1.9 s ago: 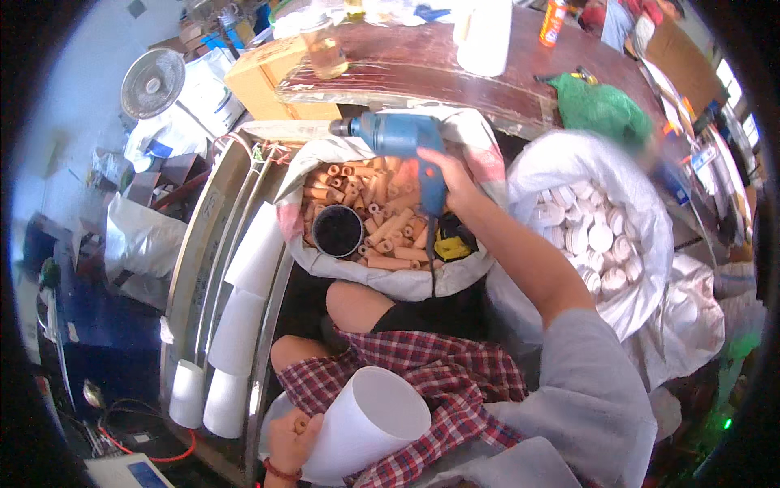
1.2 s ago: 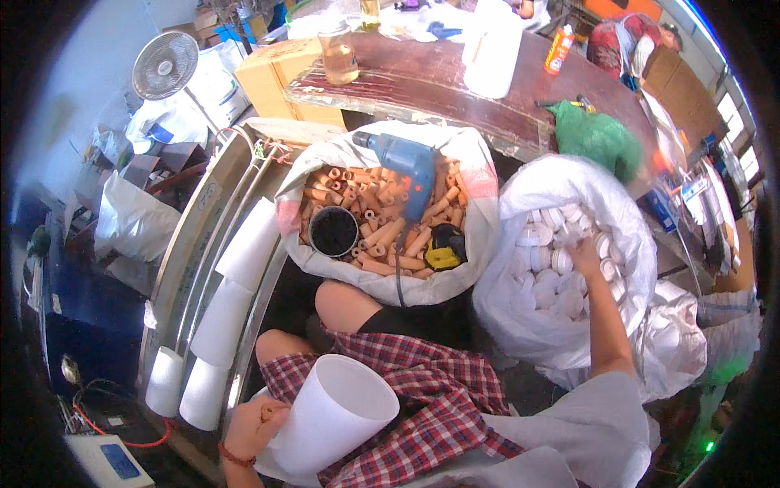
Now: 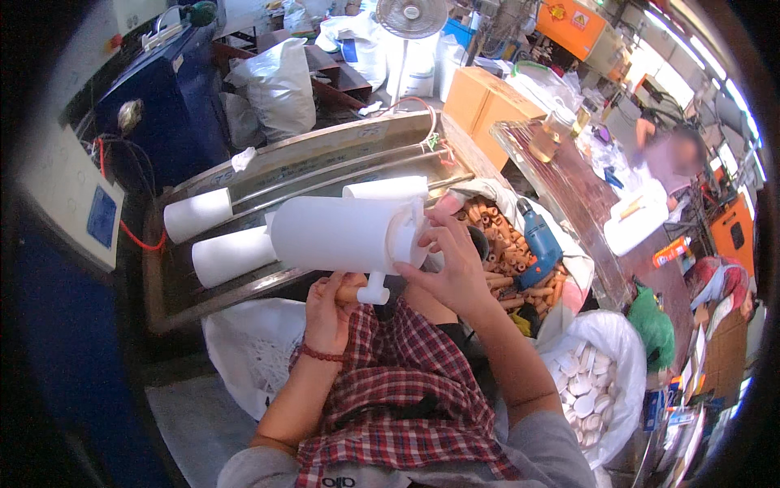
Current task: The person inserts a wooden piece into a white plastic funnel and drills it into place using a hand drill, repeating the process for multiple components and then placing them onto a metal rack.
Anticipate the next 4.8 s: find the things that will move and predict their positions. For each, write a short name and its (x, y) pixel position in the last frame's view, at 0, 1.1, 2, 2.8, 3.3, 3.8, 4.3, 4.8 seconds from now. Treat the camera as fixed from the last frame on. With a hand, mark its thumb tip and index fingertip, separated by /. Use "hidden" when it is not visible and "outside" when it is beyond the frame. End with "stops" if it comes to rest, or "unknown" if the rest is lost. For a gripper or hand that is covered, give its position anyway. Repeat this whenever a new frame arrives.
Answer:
white plastic jug: (344, 234) (342, 238) (340, 241) (366, 240) (385, 221) (623, 234) (642, 254) (640, 251)
white round lid: (414, 238) (408, 254) (411, 252) (446, 259) (456, 255) (678, 240) hidden hidden
left hand: (339, 272)/(339, 278) (330, 276)/(331, 278) (325, 278)/(326, 281) (359, 283)/(354, 274) (377, 267)/(366, 256) (455, 277)/(454, 261) (442, 287)/(438, 283) (438, 208)/(426, 209)
right hand: (404, 267)/(427, 243) (422, 287)/(416, 231) (437, 267)/(431, 215) (439, 282)/(453, 255) (446, 287)/(429, 284) (653, 272)/(639, 275) (647, 257)/(654, 261) (481, 205)/(489, 183)

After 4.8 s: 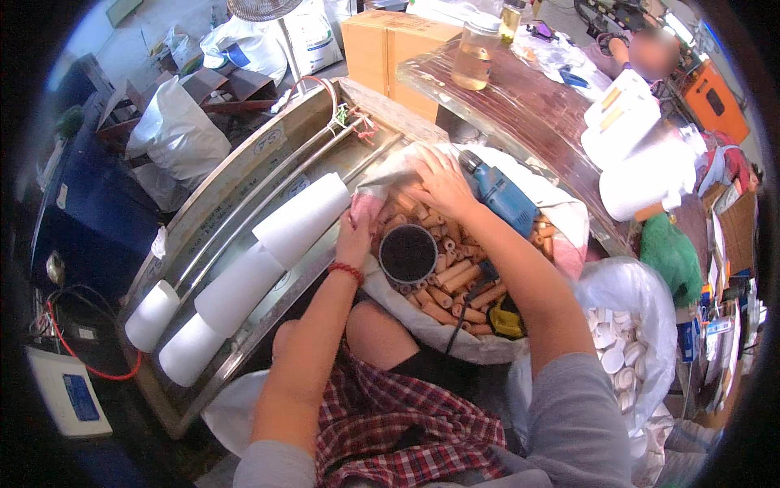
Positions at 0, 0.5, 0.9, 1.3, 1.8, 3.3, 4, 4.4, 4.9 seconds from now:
white plastic jug: hidden hidden hidden hidden (274, 485) (230, 448) (266, 454) (192, 374) (215, 197)
left hand: (360, 211)/(351, 213) (362, 208)/(366, 212) (368, 254)/(365, 230) (309, 293)/(289, 267) (244, 479)/(232, 482) (202, 467)/(213, 452) (243, 456)/(252, 438) (169, 396)/(176, 378) (173, 221)/(187, 217)
right hand: (410, 188)/(411, 154) (399, 160)/(402, 151) (403, 308)/(400, 288) (394, 333)/(391, 315) (377, 356)/(372, 348) (274, 481)/(238, 470) (290, 476)/(255, 476) (228, 344)/(234, 290) (273, 339)/(267, 323)

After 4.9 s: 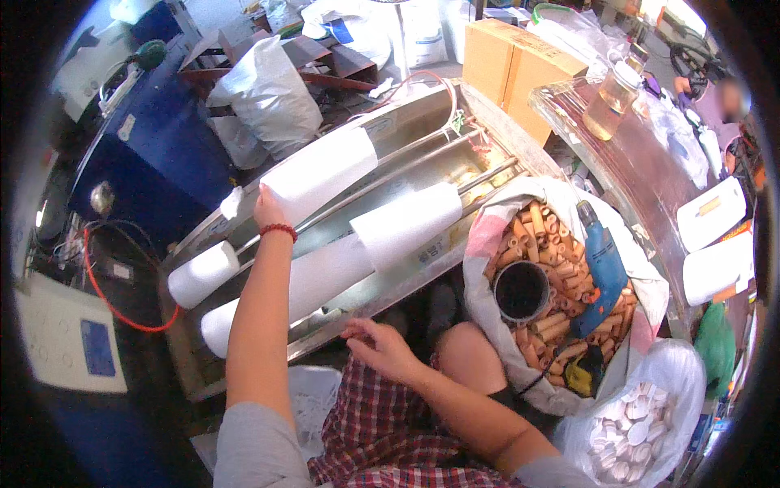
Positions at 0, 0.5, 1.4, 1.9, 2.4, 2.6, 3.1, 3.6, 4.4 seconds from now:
white plastic jug: (319, 172) (340, 180) stops
white plastic jug: (202, 273) (202, 273) (192, 283) (231, 219) (530, 287) (536, 313) (465, 399) (385, 414) (394, 440)
black and yellow cloth: (584, 371) (584, 371) (584, 371) (575, 366) (550, 330) (555, 330) (612, 362) stops
left hand: (258, 184)/(274, 183) (270, 221)/(261, 229) (178, 262)/(166, 266) (174, 226)/(190, 222) (442, 309)/(419, 267) (444, 337)/(425, 291) (379, 439)/(349, 372) (332, 434)/(306, 410) (349, 432)/(333, 423)
right hand: (351, 344)/(348, 324) (354, 343)/(350, 327) (428, 371)/(425, 354) (579, 367)/(587, 354) (509, 346)/(518, 315) (487, 352)/(495, 324) (605, 341)/(613, 328) (551, 279)/(552, 267) (487, 408)/(494, 373)

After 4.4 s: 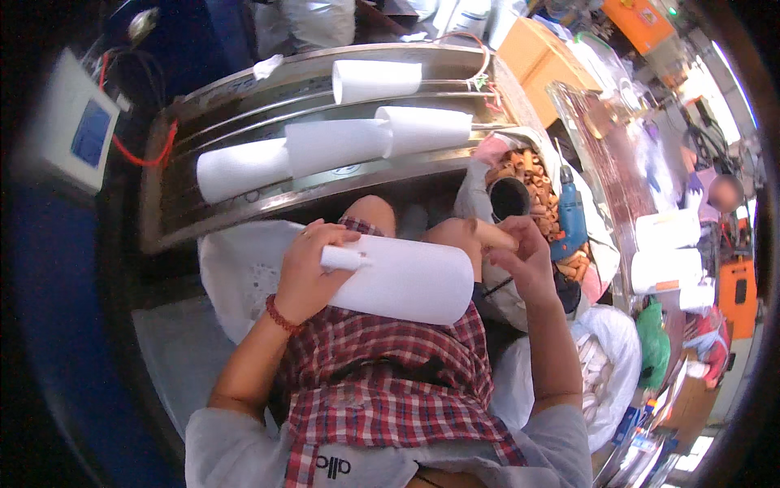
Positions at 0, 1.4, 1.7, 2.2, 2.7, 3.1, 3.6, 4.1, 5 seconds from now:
blue electric drill: (570, 217) (570, 217) (570, 217) (570, 217) (570, 217) (570, 217) (570, 219) (580, 226) (471, 263)
white plastic jug: (396, 279) (390, 297) (397, 302) (395, 307) (372, 282) (368, 293) stops
wooden handle piece: (492, 234) (381, 260) (381, 275) (372, 277) (339, 234) (349, 247) stops
left hand: (355, 261)/(347, 242) (374, 297)/(349, 254) (373, 310)/(348, 262) (368, 311)/(341, 263) (317, 226)/(325, 234) (372, 213)/(357, 208) (497, 203)/(497, 196) (496, 205)/(494, 198) (337, 195)/(334, 193)
right hand: (491, 254)/(500, 225) (375, 276)/(378, 252) (367, 302)/(368, 283) (353, 297)/(358, 275) (430, 232)/(427, 206) (565, 256)/(562, 253) (575, 233)/(562, 227) (581, 243)/(570, 239) (493, 292)/(479, 286)

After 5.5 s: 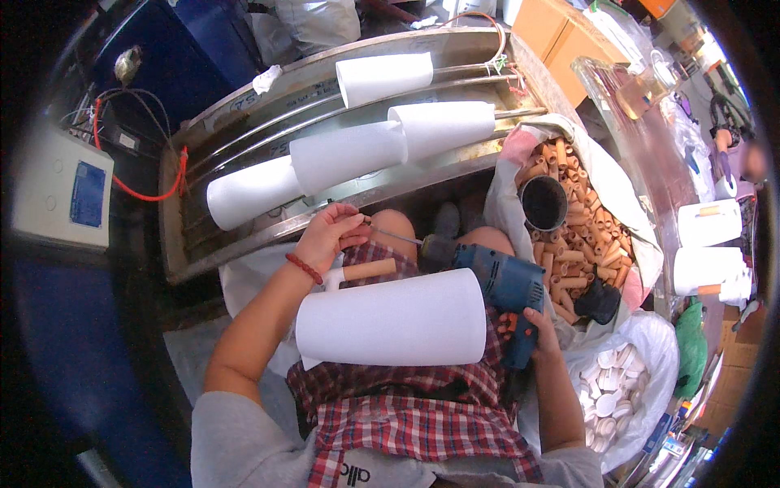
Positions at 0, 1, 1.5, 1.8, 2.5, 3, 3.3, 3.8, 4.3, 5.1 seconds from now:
blue electric drill: (506, 281) (505, 279) (501, 282) (501, 283) (500, 286) (498, 287) (499, 286) (502, 304) (624, 243) (615, 204)
white plastic jug: (390, 320) (390, 320) (347, 325) (339, 327) (340, 332) (338, 332) (348, 337) (346, 372) (355, 325) (399, 357)
wooden handle piece: (369, 268) (369, 268) (327, 267) (323, 265) (335, 266) (334, 267) (345, 271) (337, 311) (288, 281) (340, 308)
small black screw: (367, 223) (360, 226) (356, 255) (351, 258) hidden hidden hidden hidden hidden hidden
left hand: (358, 216)/(357, 212) (360, 224)/(359, 217) (327, 272)/(326, 272) (321, 269)/(320, 270) (335, 269)/(332, 265) (336, 273)/(332, 269) (353, 281)/(349, 270) (363, 336)/(348, 321) (321, 293)/(312, 294) (381, 337)/(363, 331)
right hand: (527, 309)/(514, 299) (529, 307)/(514, 299) (532, 310)/(521, 294) (532, 311)/(520, 294) (535, 313)/(519, 294) (535, 313)/(514, 298) (532, 312)/(512, 296) (529, 334)/(516, 312) (626, 281)/(613, 271) (626, 283)/(628, 273)

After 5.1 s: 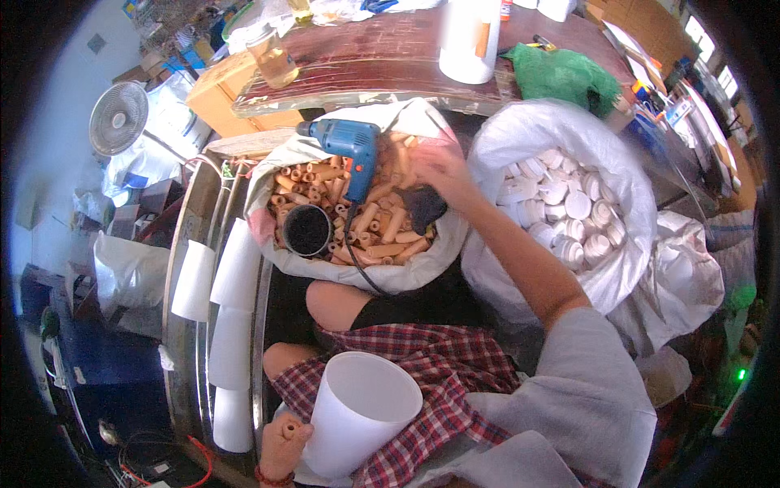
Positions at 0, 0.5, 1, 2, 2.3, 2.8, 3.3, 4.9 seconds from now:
white plastic jug: (360, 412) (280, 388) (241, 343) (237, 369) (236, 374) (237, 377) (235, 382) (219, 343)
wooden handle piece: (290, 429) (247, 414) (279, 382) (283, 400) (281, 404) (283, 407) (281, 413) (274, 376)
white round lid: hidden hidden (552, 218) (242, 354) (248, 357) (245, 364) (245, 368) (272, 292)
left hand: (310, 425)/(303, 430) (239, 396)/(248, 406) (260, 373)/(264, 368) (265, 399)/(265, 391) (263, 401)/(263, 393) (264, 406)/(265, 392) (263, 410)/(264, 401) (263, 380)/(260, 370)
right hand: (418, 166)/(415, 156) (552, 243)/(543, 223) (559, 229)/(547, 212) (270, 371)/(220, 338) (275, 379)/(223, 334) (278, 377)/(221, 346) (270, 366)/(215, 352) (297, 361)/(287, 349)

